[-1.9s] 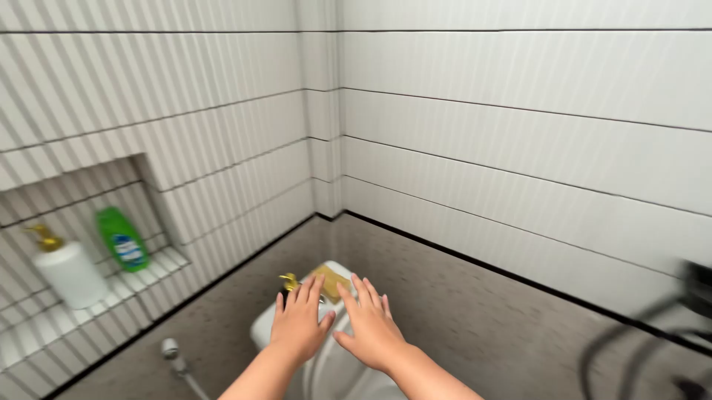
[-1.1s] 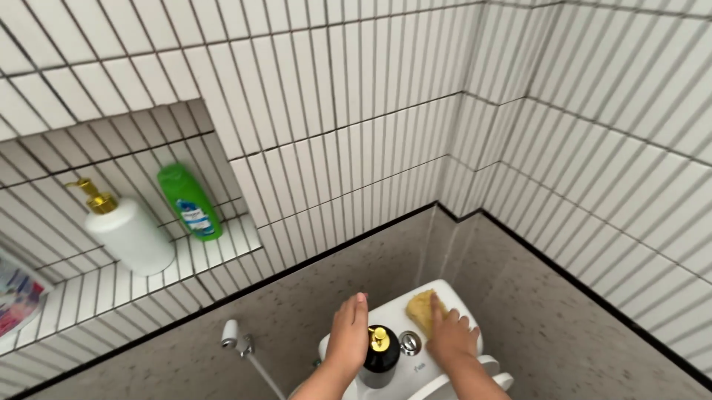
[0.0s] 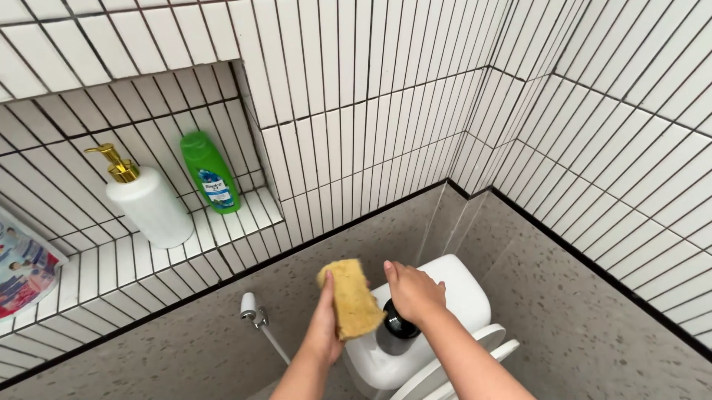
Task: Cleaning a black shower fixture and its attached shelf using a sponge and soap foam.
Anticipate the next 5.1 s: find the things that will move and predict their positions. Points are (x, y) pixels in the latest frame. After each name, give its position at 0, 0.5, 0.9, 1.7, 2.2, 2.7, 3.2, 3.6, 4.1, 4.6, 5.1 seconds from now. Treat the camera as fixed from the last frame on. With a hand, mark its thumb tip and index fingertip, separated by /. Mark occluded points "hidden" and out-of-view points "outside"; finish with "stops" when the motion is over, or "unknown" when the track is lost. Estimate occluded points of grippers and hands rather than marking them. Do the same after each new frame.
yellow sponge: (352, 298) (370, 294) (363, 295) (442, 293) outside outside outside outside outside outside outside
left hand: (328, 275)/(365, 282) (357, 257)/(381, 273) (349, 259)/(374, 272) (427, 258)/(460, 278) outside outside outside outside outside outside outside
right hand: (389, 264)/(391, 270) (384, 258)/(388, 257) (377, 259)/(385, 250) (435, 352)/(452, 300) outside outside outside outside outside outside outside

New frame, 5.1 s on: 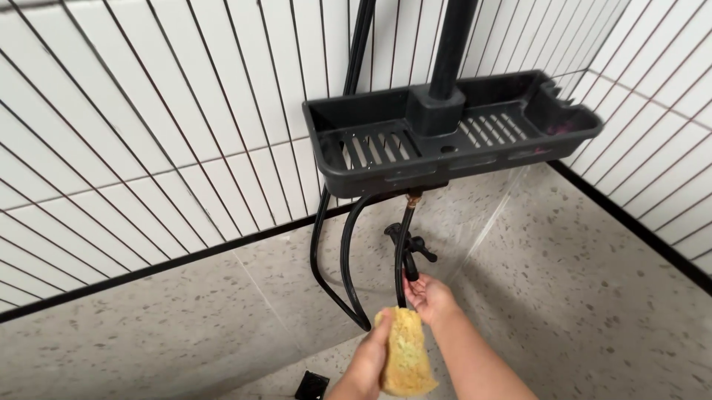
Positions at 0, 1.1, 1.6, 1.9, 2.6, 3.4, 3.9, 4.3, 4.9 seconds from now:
yellow sponge: (406, 352) (409, 290) (431, 302) (428, 299) (576, 312) (404, 89) (331, 178) (412, 203) (431, 215)
black shower shelf tray: (445, 136) (445, 136) (445, 136) (445, 136) (445, 136) (445, 136) (420, 174) (417, 182) (416, 186)
black tap handle: (424, 250) (424, 250) (410, 254) (415, 279) stops
left hand: (381, 311)/(404, 324) (388, 301)/(393, 295) (417, 280)/(419, 274) (396, 296)/(410, 284) (565, 322)/(536, 289) (358, 86)/(354, 93) (315, 166)/(288, 128) (305, 180)/(285, 171) (310, 208)/(275, 164)
right hand: (418, 274)/(410, 272) (414, 285)/(413, 285) (426, 297)/(422, 292) (428, 297)/(435, 291) (585, 282)/(588, 275) (418, 52)/(364, 18) (340, 171)/(340, 165) (418, 238)/(399, 197) (411, 223)/(408, 217)

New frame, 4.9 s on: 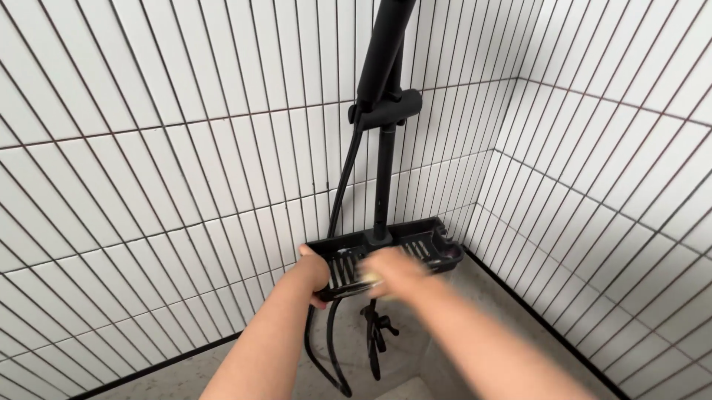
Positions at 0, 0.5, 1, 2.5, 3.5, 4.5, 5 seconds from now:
yellow sponge: (375, 278) (412, 274) (435, 275) (335, 263) (318, 267) (308, 245) (307, 251)
left hand: (317, 275)/(298, 250) (310, 282)/(290, 255) (303, 270)/(291, 252) (306, 267)/(292, 252) (296, 268)/(290, 253) (300, 266)/(301, 254) (297, 262)/(298, 250)
right hand: (365, 282)/(365, 279) (409, 297)/(402, 273) (424, 292)/(416, 264) (345, 274)/(329, 265) (327, 268)/(317, 274) (317, 260)/(299, 247) (306, 246)/(295, 235)

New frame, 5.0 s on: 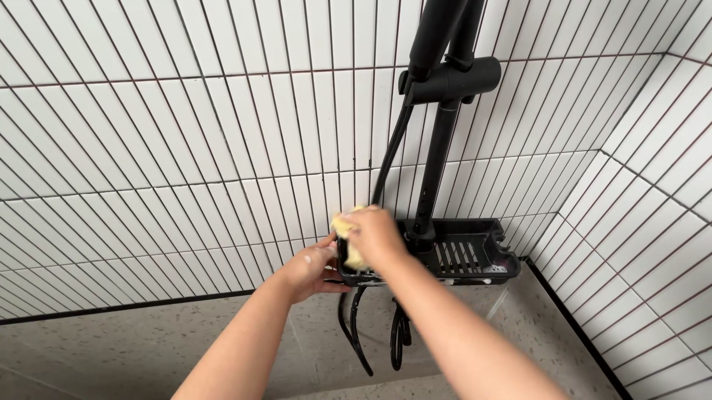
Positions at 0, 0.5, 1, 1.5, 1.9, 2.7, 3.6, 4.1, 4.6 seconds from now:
yellow sponge: (352, 236) (364, 236) (392, 234) (386, 260) (385, 265) (377, 267) (370, 268) (380, 273) (374, 267)
black shower shelf tray: (425, 253) (437, 255) (435, 254) (437, 257) stops
left hand: (338, 246)/(344, 230) (333, 229)/(361, 247) (361, 252)/(354, 246) (363, 271)/(365, 245) (365, 271)/(360, 242) (366, 269)/(345, 239) (363, 271)/(357, 238) (360, 275)/(350, 236) (361, 274)/(349, 236)
right hand: (351, 230)/(342, 216) (365, 247)/(352, 236) (400, 248)/(387, 234) (386, 263)/(378, 260) (376, 261)/(376, 256) (369, 244)/(366, 239) (367, 257)/(359, 243) (378, 278)/(370, 272) (380, 281)/(369, 274)

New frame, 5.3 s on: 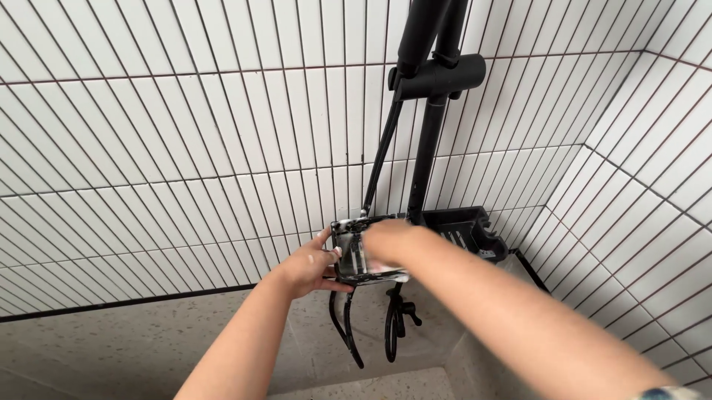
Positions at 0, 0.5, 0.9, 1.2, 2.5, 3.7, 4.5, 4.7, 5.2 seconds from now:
yellow sponge: (380, 262) (378, 260) (353, 226) (346, 248) (392, 225) (426, 216) (441, 241) (443, 251) (448, 259)
left hand: (341, 251)/(331, 230) (341, 252)/(331, 229) (339, 249)/(333, 228) (332, 244)/(330, 225) (342, 255)/(321, 221) (334, 245)/(319, 211) (349, 237)/(323, 209) (360, 222)/(328, 208) (348, 223)/(333, 226)
right hand: (382, 266)/(380, 263) (379, 264)/(368, 264) (350, 226)/(344, 213) (343, 259)/(340, 238) (413, 256)/(410, 241) (435, 228)/(424, 213) (454, 257)/(444, 234) (452, 263)/(445, 251) (462, 269)/(462, 260)

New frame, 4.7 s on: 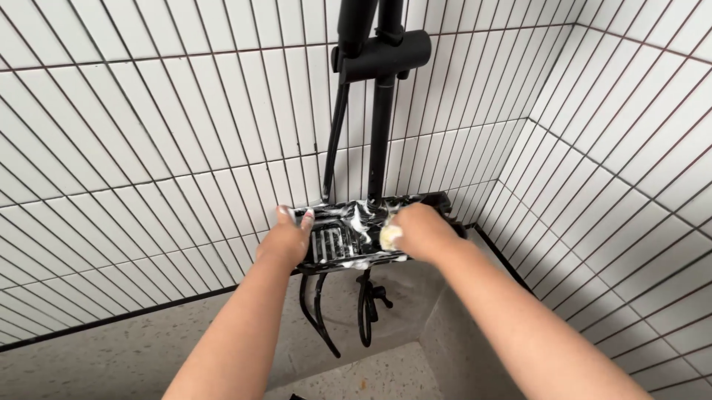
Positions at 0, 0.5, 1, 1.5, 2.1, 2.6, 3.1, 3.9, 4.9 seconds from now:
yellow sponge: (392, 233) (397, 240) (411, 247) (312, 264) (317, 262) (409, 247) (428, 230) (422, 225) (426, 230)
left hand: (310, 216)/(277, 205) (299, 218)/(285, 222) (305, 222)/(291, 223) (304, 256)/(283, 220) (310, 224)/(293, 220) (311, 224)/(298, 214) (310, 219)/(298, 208) (394, 242)/(379, 250) (373, 207)/(353, 190)
right hand: (401, 243)/(394, 233) (411, 248)/(410, 240) (434, 251)/(412, 240) (319, 270)/(310, 269) (326, 260)/(319, 258) (424, 255)/(405, 249) (451, 264)/(438, 246) (452, 257)/(423, 236) (441, 242)/(419, 236)

